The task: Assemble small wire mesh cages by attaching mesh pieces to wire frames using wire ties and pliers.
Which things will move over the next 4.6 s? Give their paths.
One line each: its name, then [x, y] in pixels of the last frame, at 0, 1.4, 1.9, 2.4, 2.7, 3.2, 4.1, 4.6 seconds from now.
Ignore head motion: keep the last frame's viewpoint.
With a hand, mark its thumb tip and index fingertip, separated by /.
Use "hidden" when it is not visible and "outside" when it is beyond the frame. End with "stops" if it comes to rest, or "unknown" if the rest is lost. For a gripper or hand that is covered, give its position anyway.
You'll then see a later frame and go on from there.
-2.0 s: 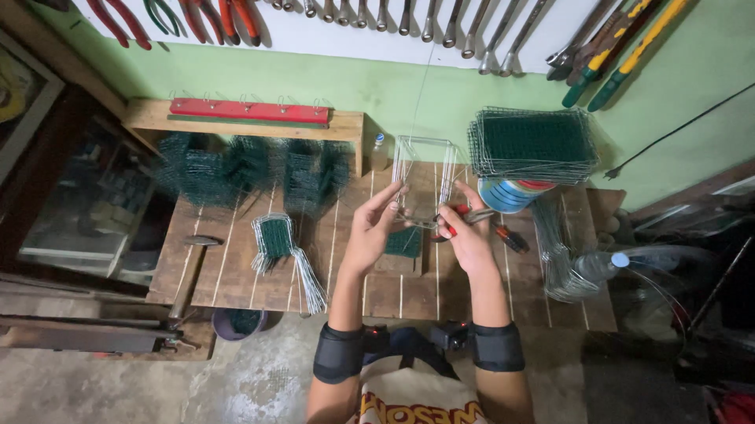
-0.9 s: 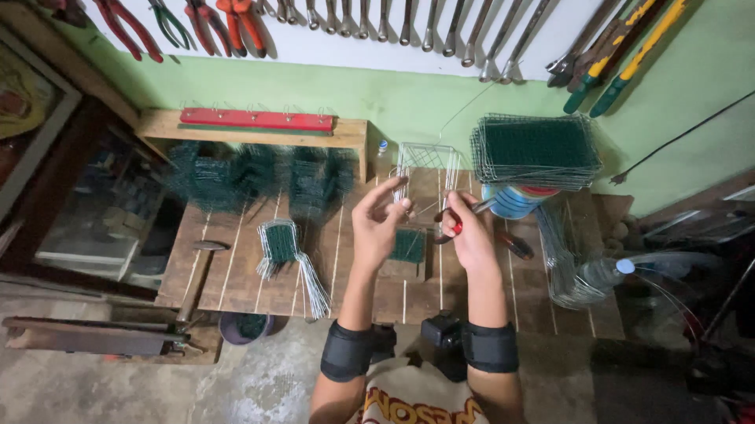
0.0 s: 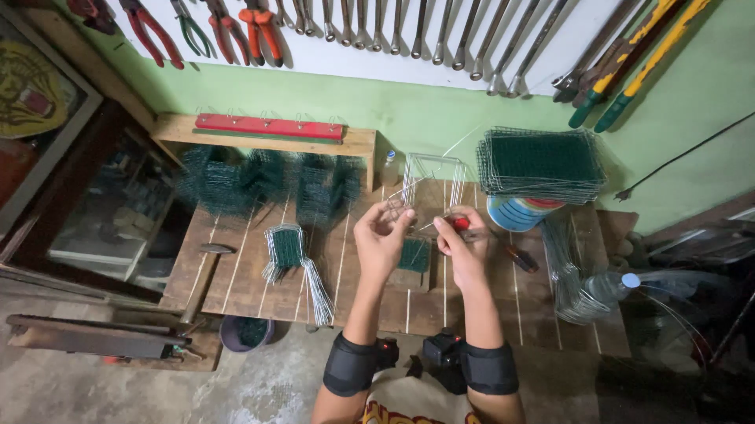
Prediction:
red-handled needle-nose pliers: [466, 230] [466, 233] [467, 233] [468, 234] [467, 234] [468, 233] [475, 242] [474, 239]
left hand: [409, 213]/[404, 205] [418, 223]/[377, 179] [419, 222]/[384, 183] [419, 222]/[411, 196] [416, 221]/[406, 194] [423, 230]/[415, 202] [419, 232]/[405, 181] [421, 236]/[404, 183]
right hand: [438, 221]/[449, 213] [444, 218]/[449, 221] [448, 214]/[448, 220] [446, 217]/[448, 215] [443, 219]/[446, 216] [445, 220]/[448, 215] [453, 225]/[445, 206] [452, 227]/[448, 204]

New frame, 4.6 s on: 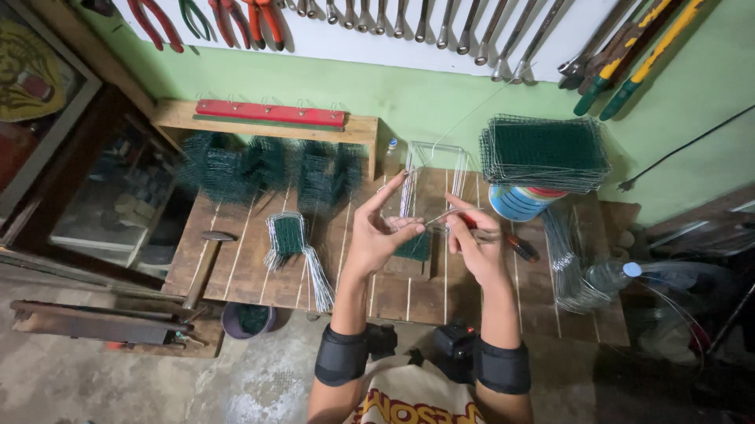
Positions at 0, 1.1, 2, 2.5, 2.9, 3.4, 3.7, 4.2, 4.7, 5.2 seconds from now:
red-handled needle-nose pliers: [474, 231] [484, 228] [497, 215] [493, 228] [472, 229] [470, 228] [469, 226] [471, 227] [478, 215] [476, 212]
left hand: [420, 227]/[403, 174] [423, 236]/[405, 180] [423, 242]/[416, 188] [426, 237]/[408, 182] [423, 229]/[399, 181] [423, 230]/[404, 185] [422, 229]/[405, 187] [421, 234]/[401, 180] [419, 246]/[411, 192] [421, 238]/[401, 184]
right hand: [451, 219]/[448, 196] [459, 217]/[456, 199] [473, 224]/[462, 221] [467, 217]/[461, 217] [456, 237]/[453, 230] [466, 222]/[457, 227] [461, 220]/[459, 227] [459, 221]/[461, 224] [458, 232]/[466, 208] [462, 220]/[467, 206]

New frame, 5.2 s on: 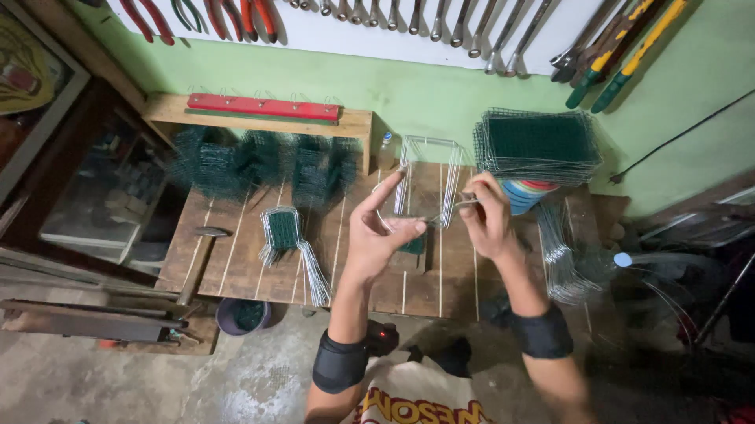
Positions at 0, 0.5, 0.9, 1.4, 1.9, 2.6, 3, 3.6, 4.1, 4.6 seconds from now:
red-handled needle-nose pliers: [474, 200] [460, 231] [459, 229] [459, 229] [461, 225] [463, 226] [476, 219] [503, 219] [502, 220] [510, 216]
bent wire frame with mesh piece: [419, 196] [422, 197] [424, 197] [418, 195] [417, 196] [421, 197] [422, 196] [426, 193] [431, 193] [440, 190]
left hand: [420, 227]/[399, 173] [424, 222]/[416, 183] [428, 222]/[421, 187] [425, 222]/[407, 176] [426, 224]/[403, 174] [429, 226]/[406, 176] [430, 225]/[405, 173] [436, 228]/[411, 175] [440, 225]/[419, 181] [454, 222]/[426, 176]
right hand: [460, 208]/[465, 195] [469, 207]/[448, 224] [468, 205]/[451, 229] [469, 205]/[453, 229] [469, 213]/[458, 224] [471, 212]/[458, 227] [459, 215]/[460, 214] [484, 209]/[481, 206] [477, 205]/[473, 202] [484, 201]/[480, 199]

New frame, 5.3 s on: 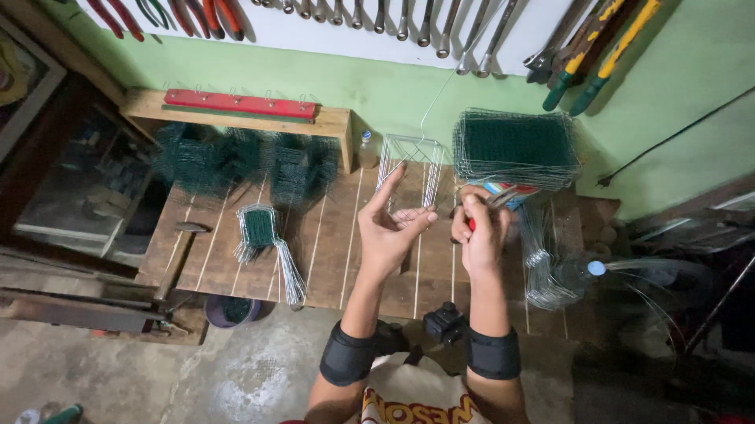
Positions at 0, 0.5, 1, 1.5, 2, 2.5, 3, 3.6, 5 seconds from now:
red-handled needle-nose pliers: [484, 212] [482, 197] [452, 185] [432, 194] [451, 205] [462, 202] [457, 201] [456, 198] [462, 195]
bent wire frame with mesh piece: [416, 177] [418, 182] [398, 150] [390, 162] [417, 172] [429, 173] [423, 166] [416, 164] [427, 174]
left hand: [430, 217]/[401, 167] [405, 202]/[388, 167] [377, 173]/[378, 163] [374, 185]/[376, 165] [380, 179]/[400, 169] [403, 186]/[417, 170] [403, 188]/[417, 172] [401, 194]/[401, 178] [406, 193]/[400, 166]
right hand: [470, 198]/[462, 196] [457, 191]/[459, 198] [436, 172]/[437, 159] [423, 178]/[429, 161] [448, 183]/[444, 183] [459, 179]/[458, 181] [454, 180]/[452, 181] [449, 179]/[447, 180] [462, 172]/[450, 165]

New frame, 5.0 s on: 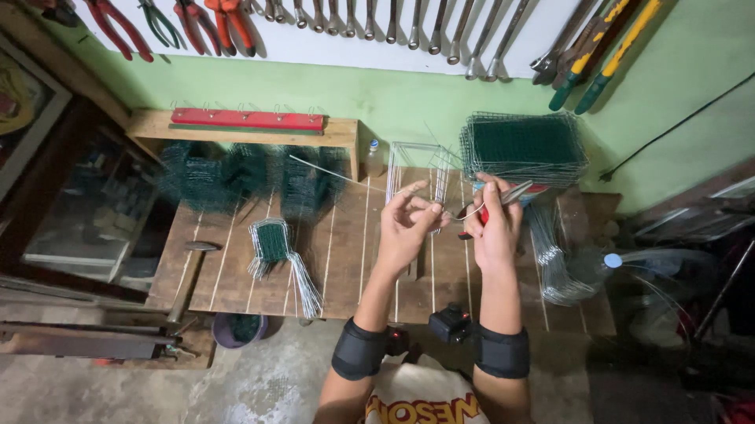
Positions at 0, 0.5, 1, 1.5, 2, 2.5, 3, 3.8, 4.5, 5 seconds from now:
red-handled needle-nose pliers: [493, 207] [492, 204] [500, 204] [486, 205] [475, 212] [478, 211] [480, 210] [490, 209] [482, 215] [474, 214]
bent wire frame with mesh piece: [455, 188] [457, 186] [451, 191] [437, 177] [431, 176] [435, 183] [437, 180] [435, 188] stops
left hand: [436, 208]/[427, 182] [436, 207]/[429, 185] [434, 207]/[428, 192] [416, 199]/[408, 184] [412, 198]/[406, 184] [412, 199]/[408, 181] [408, 198]/[421, 188] [430, 207]/[438, 199] [416, 206]/[424, 192] [412, 198]/[418, 189]
right hand: [491, 184]/[478, 178] [489, 182]/[480, 185] [483, 185]/[478, 180] [461, 198]/[467, 179] [463, 195]/[455, 198] [467, 192]/[463, 171] [469, 190]/[468, 195] [483, 189]/[483, 195] [478, 191]/[474, 200] [468, 192]/[466, 199]

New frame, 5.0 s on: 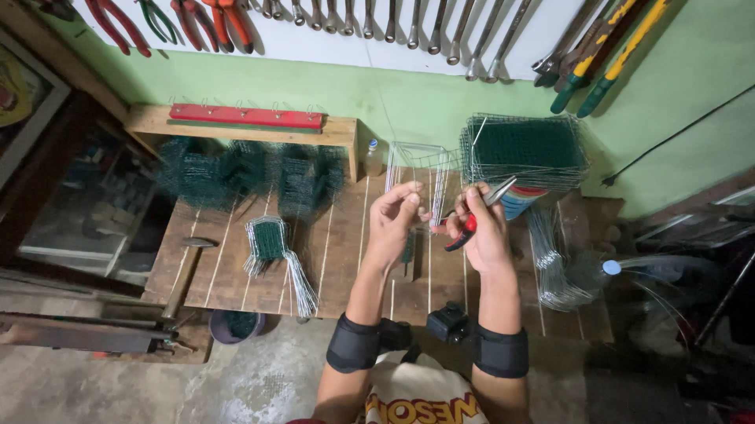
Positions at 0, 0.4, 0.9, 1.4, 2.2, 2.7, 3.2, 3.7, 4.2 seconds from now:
red-handled needle-nose pliers: [478, 213] [477, 211] [481, 206] [481, 201] [487, 204] [487, 203] [486, 207] [498, 201] [504, 204]
bent wire frame with mesh piece: [438, 185] [437, 176] [437, 181] [433, 174] [442, 181] [441, 180] [443, 183] [452, 192] [454, 196]
left hand: [416, 197]/[422, 187] [415, 193]/[420, 181] [420, 193]/[418, 169] [412, 194]/[410, 188] [437, 207]/[434, 194] [436, 206]/[431, 189] [441, 209]/[439, 200] [440, 214]/[440, 201] [445, 218]/[444, 206]
right hand: [472, 191]/[469, 198] [472, 188]/[466, 191] [468, 190]/[464, 200] [461, 191]/[466, 171] [469, 187]/[468, 169] [470, 186]/[468, 167] [469, 187]/[469, 169] [478, 193]/[485, 166] [481, 192]/[484, 174]

